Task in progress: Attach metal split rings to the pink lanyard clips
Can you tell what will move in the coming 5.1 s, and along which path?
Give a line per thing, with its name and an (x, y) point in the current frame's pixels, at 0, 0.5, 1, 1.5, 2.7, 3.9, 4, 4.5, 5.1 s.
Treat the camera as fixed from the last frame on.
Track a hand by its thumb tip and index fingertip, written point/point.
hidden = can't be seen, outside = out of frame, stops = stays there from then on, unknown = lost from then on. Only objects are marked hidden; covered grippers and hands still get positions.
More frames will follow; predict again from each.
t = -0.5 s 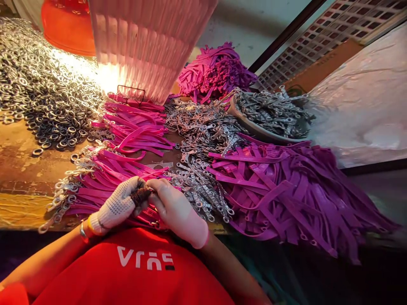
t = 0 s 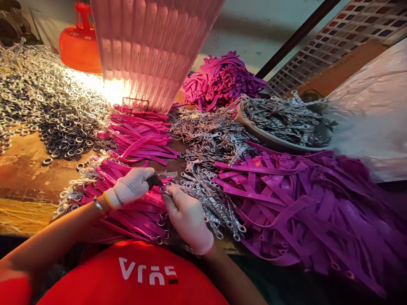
pink strap with clip: hidden hidden (136, 165) (137, 181) hidden hidden hidden hidden hidden
silver metal link with ring: (165, 191) (167, 191) (162, 190) (150, 197) hidden hidden hidden hidden hidden
silver metal link with ring: hidden hidden hidden hidden (220, 192) (152, 200) (155, 202) (178, 186) (176, 185)
left hand: (152, 182)/(153, 187) (152, 169)/(148, 165) (150, 177)/(154, 182) unknown
right hand: (164, 195)/(161, 198) (170, 195)/(165, 184) (166, 193)/(159, 183) (156, 197)/(152, 190) (223, 192)/(223, 191) (157, 203)/(153, 196) (158, 203)/(156, 203) (178, 189)/(173, 187) (175, 188)/(168, 179)

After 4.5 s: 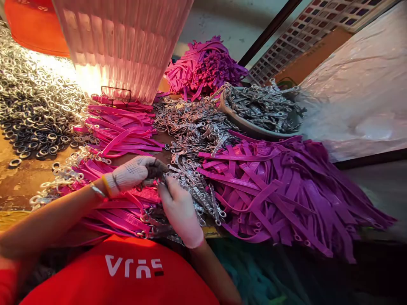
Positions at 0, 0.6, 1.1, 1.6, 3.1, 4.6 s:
silver metal link with ring: (160, 181) (158, 180) (135, 184) (128, 188) hidden hidden
silver metal link with ring: hidden hidden hidden hidden (204, 181) (106, 218)
left hand: (158, 172)/(164, 170) (142, 169)/(142, 173) (127, 182)/(124, 191) (123, 187)/(120, 202) (94, 177)/(97, 165) (115, 220)/(120, 207)
right hand: (160, 185)/(155, 183) (157, 184)/(150, 176) (135, 185)/(128, 177) (133, 189)/(131, 184) (202, 183)/(205, 184) (113, 215)/(102, 211)

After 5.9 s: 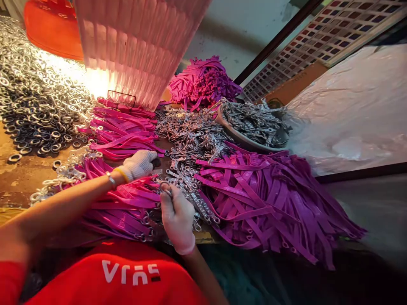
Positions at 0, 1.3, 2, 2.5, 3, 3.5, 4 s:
pink strap with clip: hidden (121, 161) (133, 179) hidden hidden hidden hidden
silver metal link with ring: (166, 189) (138, 190) (154, 196) hidden hidden hidden hidden
silver metal link with ring: hidden hidden hidden hidden (185, 160) (158, 181) (149, 184)
right hand: (163, 193)/(159, 186) (140, 197)/(139, 181) (143, 201)/(154, 199) (230, 147)/(227, 160) (194, 167)/(187, 166) (159, 193)/(156, 174) (151, 189)/(148, 174)

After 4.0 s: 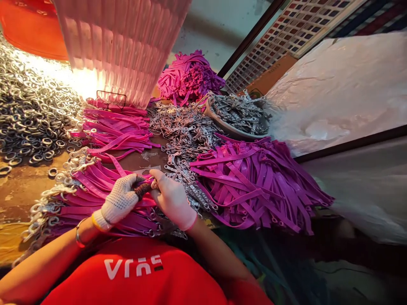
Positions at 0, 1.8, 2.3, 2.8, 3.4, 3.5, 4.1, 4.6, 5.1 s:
silver metal link with ring: hidden hidden (138, 184) (145, 183) (141, 180) (144, 181) (144, 187) (151, 177) (145, 181)
bunch of metal split rings: hidden hidden (132, 193) (128, 197) (123, 201) hidden hidden hidden hidden
right hand: (154, 187)/(149, 173) (165, 184)/(163, 180) (141, 195)/(133, 186) (143, 187)/(142, 182) (144, 183)/(141, 174) (145, 182)/(143, 173) (145, 189)/(140, 183) (146, 182)/(148, 186) (146, 184)/(144, 175)

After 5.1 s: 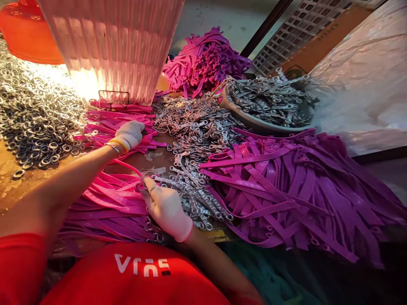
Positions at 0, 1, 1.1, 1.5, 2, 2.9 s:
pink strap with clip: hidden (110, 179) (110, 178) (113, 178) (112, 201) hidden
silver metal link with ring: (142, 186) (133, 203) (134, 203) (131, 209) (150, 213) hidden
left hand: (143, 135)/(143, 136) (129, 206)/(127, 214) (129, 208)/(128, 213) (124, 211)/(127, 215) unknown
right hand: (143, 191)/(141, 180) (135, 210)/(133, 190) (137, 209)/(136, 193) (135, 211)/(139, 210) (148, 210)/(154, 204) (179, 175)/(177, 172)

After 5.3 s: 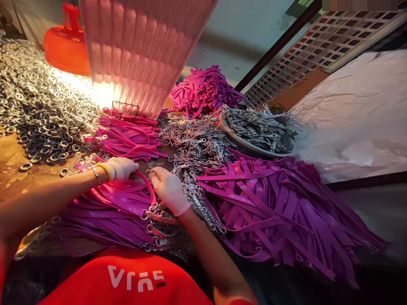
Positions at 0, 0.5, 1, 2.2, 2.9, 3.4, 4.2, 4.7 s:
pink strap with clip: hidden hidden (130, 148) (132, 174) (129, 174) hidden hidden hidden
right hand: (152, 174)/(150, 175) (133, 203)/(138, 205) (147, 202)/(144, 195) (145, 199)/(142, 187) (139, 206)/(146, 203) (166, 150)/(163, 152) (164, 148)/(165, 151) (181, 180)/(185, 183)

